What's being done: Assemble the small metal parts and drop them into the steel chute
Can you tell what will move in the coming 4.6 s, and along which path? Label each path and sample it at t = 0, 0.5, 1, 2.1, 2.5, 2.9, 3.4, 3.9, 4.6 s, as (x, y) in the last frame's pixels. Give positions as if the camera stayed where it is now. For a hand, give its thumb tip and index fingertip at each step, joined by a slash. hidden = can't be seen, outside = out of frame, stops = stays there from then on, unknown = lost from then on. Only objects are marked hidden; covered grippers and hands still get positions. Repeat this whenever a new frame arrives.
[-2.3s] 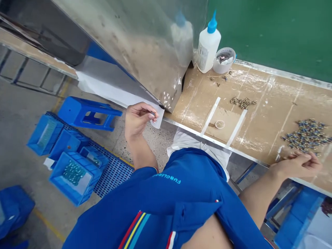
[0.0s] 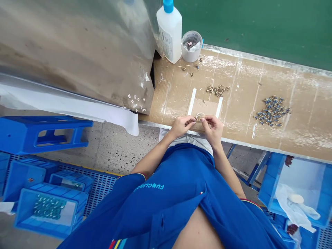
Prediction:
small brass fitting: hidden hidden hidden hidden (222, 93) (217, 111) (206, 121) stops
thin glue applicator stick: (199, 120) (199, 121) (207, 114) hidden hidden hidden hidden hidden hidden
left hand: (195, 123)/(196, 124) (195, 123)/(196, 124) (195, 123)/(195, 124) (193, 122)/(194, 123) (194, 121)/(193, 122) (196, 119)/(196, 119) (203, 123)/(201, 123) stops
right hand: (202, 118)/(201, 119) (200, 118)/(199, 121) (210, 116)/(208, 117) (221, 98)/(218, 95) (222, 95)/(220, 95) (216, 108)/(217, 109) (208, 120)/(206, 118) (203, 120)/(204, 120) (204, 122)/(204, 123)

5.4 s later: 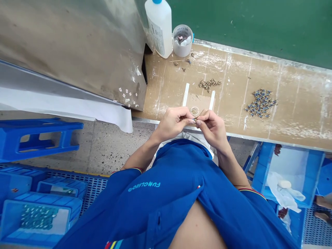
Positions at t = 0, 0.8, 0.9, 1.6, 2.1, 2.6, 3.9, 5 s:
small blue insert: (195, 120) (195, 119) (195, 117) (194, 119) (197, 121) (197, 123) (201, 121) (202, 121)
small brass fitting: (196, 119) (197, 118) (196, 116) (196, 119) (199, 120) (199, 122) (203, 120) (204, 120)
left hand: (194, 119)/(192, 124) (196, 117)/(192, 121) (195, 117)/(191, 121) (194, 120)/(192, 124) (198, 120)/(193, 124) (195, 121)/(193, 127) (204, 122)/(195, 125) (203, 121)/(195, 128)
right hand: (196, 120)/(199, 124) (197, 118)/(198, 122) (196, 118)/(198, 122) (195, 120)/(198, 123) (199, 121)/(201, 123) (198, 123)/(202, 129) (201, 123)/(205, 126) (203, 122)/(204, 122)

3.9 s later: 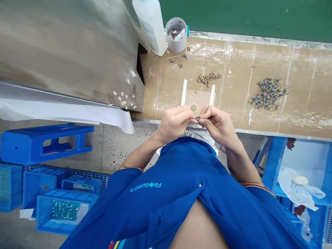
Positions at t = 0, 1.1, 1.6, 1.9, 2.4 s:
small blue insert: (197, 119) (198, 118) (199, 125) stops
small brass fitting: (198, 118) (200, 118) (200, 124) stops
left hand: (200, 120)/(192, 124) (199, 119)/(192, 126) (196, 125)/(191, 133) (193, 126)/(190, 136) (197, 127)/(192, 137)
right hand: (196, 122)/(202, 124) (198, 120)/(201, 120) (198, 126)/(204, 131) stops

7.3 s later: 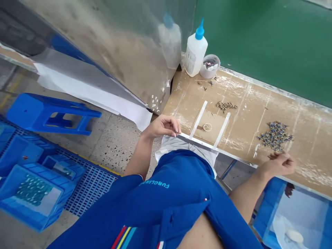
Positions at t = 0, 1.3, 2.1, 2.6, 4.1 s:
small blue insert: (177, 133) (201, 130) stops
left hand: (179, 138)/(174, 132) (204, 133)/(199, 132) stops
right hand: (283, 148)/(279, 155) (210, 124)/(207, 127) (211, 127)/(208, 129) (209, 128)/(206, 130) (227, 112)/(225, 113)

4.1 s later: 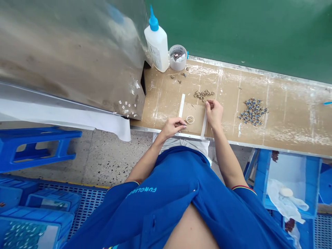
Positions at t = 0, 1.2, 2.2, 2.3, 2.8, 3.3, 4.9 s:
small blue insert: (186, 127) (187, 129) (191, 133) (191, 130) (194, 130) (192, 131) hidden
small brass fitting: (205, 101) (189, 126) (192, 132) (193, 129) (196, 129) (194, 130) hidden
left hand: (188, 127)/(185, 127) (189, 130)/(186, 132) (190, 135)/(186, 136) (192, 134)/(191, 131) (193, 129)/(189, 134) (191, 130)/(188, 136) unknown
right hand: (206, 101)/(205, 102) (188, 129)/(189, 128) (190, 133)/(192, 136) (194, 130)/(195, 133) (195, 129)/(198, 133) (193, 130)/(198, 136) (260, 128)/(257, 127)

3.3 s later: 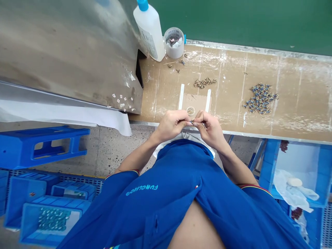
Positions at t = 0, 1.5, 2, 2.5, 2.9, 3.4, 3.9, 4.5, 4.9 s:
right hand: (191, 121)/(197, 127) (267, 116)/(263, 116) (266, 118)/(264, 117) (266, 114)/(266, 118) (255, 114)/(253, 115) (195, 111)/(196, 109) (194, 111)/(195, 110) (190, 110)/(189, 112) (191, 109)/(190, 113)

